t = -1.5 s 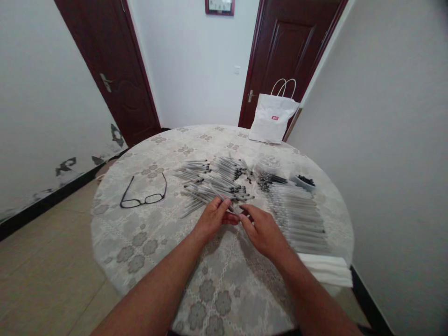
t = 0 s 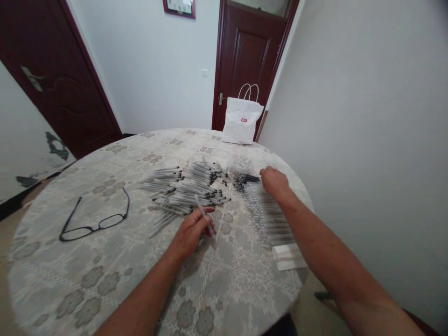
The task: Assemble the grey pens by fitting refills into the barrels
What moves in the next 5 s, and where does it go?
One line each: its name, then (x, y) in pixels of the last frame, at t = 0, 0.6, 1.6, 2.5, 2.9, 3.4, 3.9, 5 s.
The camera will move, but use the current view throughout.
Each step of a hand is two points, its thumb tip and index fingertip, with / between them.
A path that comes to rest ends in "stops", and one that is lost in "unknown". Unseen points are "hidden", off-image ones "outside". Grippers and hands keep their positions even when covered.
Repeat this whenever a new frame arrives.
grey pen barrel: (205, 216) (213, 216) (203, 216) (219, 226) (278, 234) (278, 233) hidden hidden
left hand: (212, 216)/(214, 211) (214, 219)/(214, 233) (206, 214)/(211, 219) (213, 215)/(211, 214) (198, 205)/(197, 209) (195, 203)/(193, 207) (183, 203)/(185, 205) (200, 207)/(200, 211)
right hand: (265, 176)/(263, 178) (214, 210)/(213, 214) (226, 201)/(227, 207) (227, 234)/(225, 230) (285, 238)/(280, 235) (293, 232)/(288, 227) (240, 228)/(234, 224) (219, 206)/(216, 214)

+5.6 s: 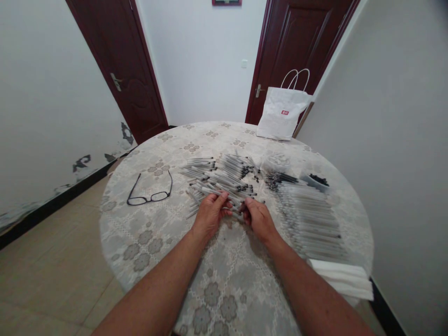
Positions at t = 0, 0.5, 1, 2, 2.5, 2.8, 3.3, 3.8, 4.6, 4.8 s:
grey pen barrel: (232, 205) (233, 202) (232, 202) (230, 200) (231, 200) (230, 200) (225, 197) (226, 194) (230, 196) (226, 195)
left hand: (228, 193)/(227, 195) (229, 193)/(228, 197) (227, 192)/(227, 197) (227, 192)/(227, 195) (226, 192)/(227, 194) (226, 192)/(227, 194) (221, 189)/(220, 192) (217, 186)/(215, 191) (229, 192)/(226, 196) (232, 194)/(229, 197)
right hand: (247, 198)/(241, 212) (245, 199)/(242, 212) (244, 201)/(243, 213) (241, 203)/(241, 200) (244, 200)/(242, 195) (241, 203)/(241, 199) (240, 204)/(240, 202) (249, 206)/(246, 206) (254, 209)/(250, 203) (245, 215)/(241, 214)

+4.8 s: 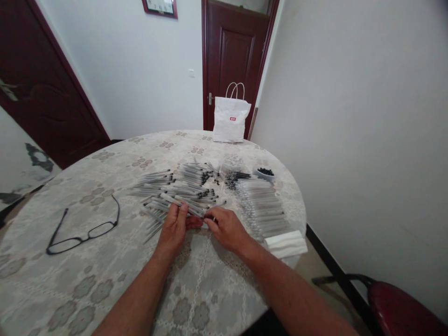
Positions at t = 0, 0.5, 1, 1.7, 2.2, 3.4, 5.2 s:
grey pen barrel: (185, 207) (180, 203) (184, 209) (189, 209) (198, 222) (198, 225) (261, 228)
thin black pen refill: hidden (237, 229) (246, 176) hidden hidden hidden hidden
left hand: (190, 205)/(188, 208) (184, 202)/(183, 206) (190, 208)/(193, 208) (192, 213)/(198, 211) (201, 219)/(204, 232) (194, 211)/(195, 209) unknown
right hand: (206, 221)/(202, 222) (252, 233)/(249, 235) (259, 179)/(258, 181) (227, 188)/(226, 185) (201, 216)/(202, 221) (236, 167)/(235, 161) (271, 230)/(265, 228)

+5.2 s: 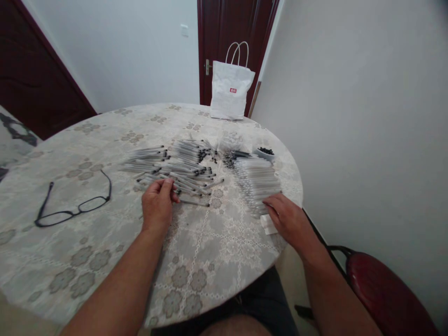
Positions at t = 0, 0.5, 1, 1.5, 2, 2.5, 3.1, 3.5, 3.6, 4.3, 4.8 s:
grey pen barrel: (192, 202) (190, 202) (191, 192) (191, 190) (191, 190) (190, 189) (189, 188) (189, 188) (191, 188) (191, 188) (185, 187)
right hand: (268, 207)/(261, 205) (211, 205)/(212, 206) (209, 196)/(207, 197) (207, 189)/(205, 201) (203, 195)/(205, 196) (205, 192)/(206, 198) (203, 192)/(204, 192) (204, 192)/(204, 190) (208, 189)/(204, 189) (205, 191)/(205, 197) (205, 195)/(206, 193)

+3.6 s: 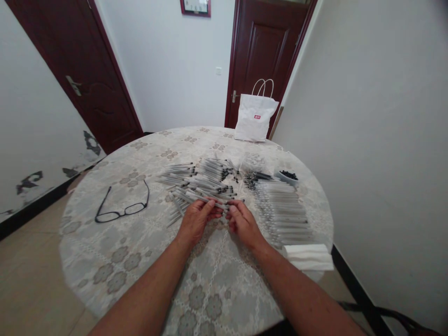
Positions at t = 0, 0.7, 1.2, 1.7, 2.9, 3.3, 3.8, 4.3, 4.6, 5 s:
grey pen barrel: (215, 204) (215, 204) (210, 203) (205, 198) (206, 197) (210, 200) (216, 207) (218, 208) (219, 205) (223, 211)
thin black pen refill: hidden hidden hidden hidden (258, 234) (273, 212) (268, 175) hidden hidden hidden
left hand: (215, 201)/(216, 203) (214, 200)/(215, 202) (206, 195)/(205, 199) (211, 199)/(210, 202) (213, 198)/(211, 201) (218, 201)/(217, 207) (222, 208)/(223, 206) (223, 211)/(224, 207) (220, 217)/(226, 213) (227, 214)/(225, 226)
right hand: (231, 207)/(227, 207) (228, 209)/(227, 214) (228, 213)/(228, 211) (272, 193)/(267, 191) (282, 241)/(279, 243) (296, 219)/(293, 221) (283, 176)/(282, 178) (267, 181)/(265, 182) (229, 196)/(226, 188) (223, 210)/(223, 212)

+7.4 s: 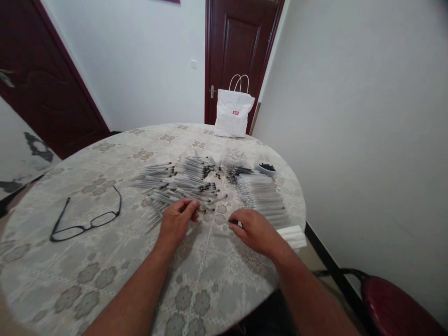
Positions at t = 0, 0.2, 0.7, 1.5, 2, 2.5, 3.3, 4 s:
grey pen barrel: (218, 217) (252, 216) (269, 216) hidden hidden hidden hidden hidden
grey pen barrel: hidden hidden hidden hidden (170, 207) (181, 211) (194, 205) (192, 203)
left hand: (197, 202)/(197, 206) (178, 195)/(178, 197) (164, 200)/(159, 194) (163, 210)/(156, 205) (154, 215)/(149, 209) (175, 215)/(175, 217) (189, 204)/(184, 202) (190, 199)/(189, 202)
right hand: (231, 226)/(230, 226) (258, 220)/(254, 218) (283, 215)/(279, 212) (236, 232)/(231, 229) (194, 228)/(191, 229) (197, 223)/(192, 223) (211, 203)/(209, 215) (208, 206)/(207, 212)

